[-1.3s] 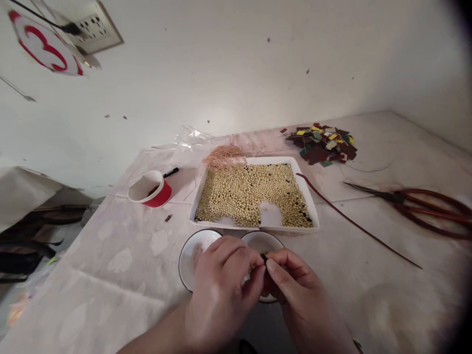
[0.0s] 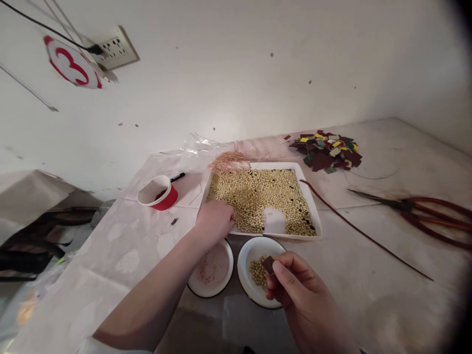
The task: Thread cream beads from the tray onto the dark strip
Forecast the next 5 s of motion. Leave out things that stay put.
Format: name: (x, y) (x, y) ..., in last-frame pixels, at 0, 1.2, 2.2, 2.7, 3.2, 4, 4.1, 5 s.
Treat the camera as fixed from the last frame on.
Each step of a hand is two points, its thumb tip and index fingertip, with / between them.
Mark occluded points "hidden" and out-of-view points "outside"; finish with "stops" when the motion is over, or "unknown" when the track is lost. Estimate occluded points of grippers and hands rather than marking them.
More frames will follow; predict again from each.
left hand: (235, 221)/(233, 214) (259, 266)/(263, 272) (258, 265)/(263, 268) (257, 267)/(262, 270) (252, 270)/(257, 273) (238, 217)/(235, 214) (240, 218)/(237, 213) (264, 265)/(266, 272)

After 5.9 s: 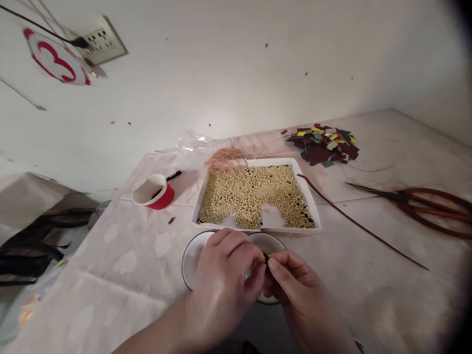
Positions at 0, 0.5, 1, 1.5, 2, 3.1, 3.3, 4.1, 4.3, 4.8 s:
left hand: (258, 261)/(261, 266) (259, 262)/(263, 267) (258, 264)/(262, 271) (230, 223)/(233, 223) (240, 213)/(237, 208) (260, 260)/(263, 268) (261, 264)/(264, 273) (253, 265)/(255, 271) (247, 257)/(250, 261) (236, 214)/(233, 214)

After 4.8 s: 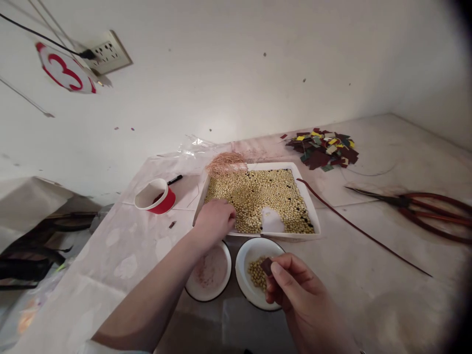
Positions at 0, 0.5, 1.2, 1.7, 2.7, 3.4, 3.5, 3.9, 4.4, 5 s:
left hand: (237, 218)/(234, 218) (239, 234)/(243, 238) (263, 272)/(265, 279) (259, 268)/(262, 273) (260, 269)/(260, 276) (230, 224)/(233, 226) (229, 218)/(232, 220) (237, 216)/(233, 212) (258, 262)/(261, 271) (257, 265)/(260, 272)

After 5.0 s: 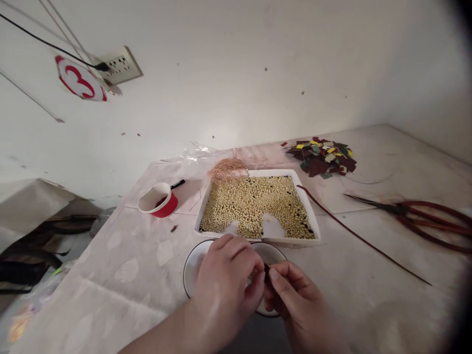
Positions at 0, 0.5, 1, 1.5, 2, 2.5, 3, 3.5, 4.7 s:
small dark brown strip: (267, 270) (271, 270) (270, 268) (269, 268) (267, 269) (267, 268) (268, 268) (280, 258) (229, 320)
left hand: (258, 269)/(262, 275) (239, 249)/(244, 250) (242, 225)/(239, 218) (236, 242)/(241, 247) (264, 273)/(265, 287) (264, 274)/(266, 284) (261, 270)/(262, 278) (244, 265)/(246, 265) (225, 321)/(221, 332)
right hand: (270, 269)/(269, 285) (274, 266)/(273, 280) (274, 263)/(275, 278) (272, 264)/(272, 278) (272, 269)/(270, 285) (270, 267)/(269, 284) (270, 267)/(270, 284) (285, 258)/(285, 266) (261, 315)/(257, 314)

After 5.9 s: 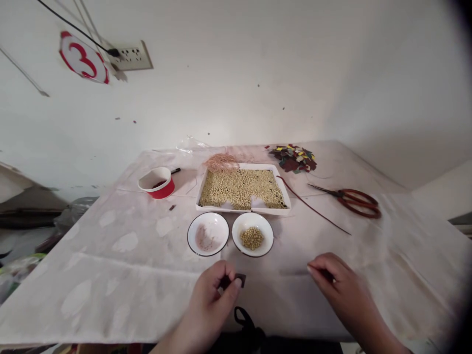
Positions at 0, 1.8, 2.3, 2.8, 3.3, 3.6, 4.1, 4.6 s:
small dark brown strip: (240, 280) hidden hidden (238, 239) (239, 238) (238, 238) (241, 242) (242, 244)
right hand: (309, 267)/(312, 275) (258, 199)/(254, 200) (257, 197)/(255, 200) (246, 243)/(251, 252) (251, 236)/(252, 250) (249, 236)/(252, 250) (253, 231)/(254, 241) (263, 201)/(260, 203)

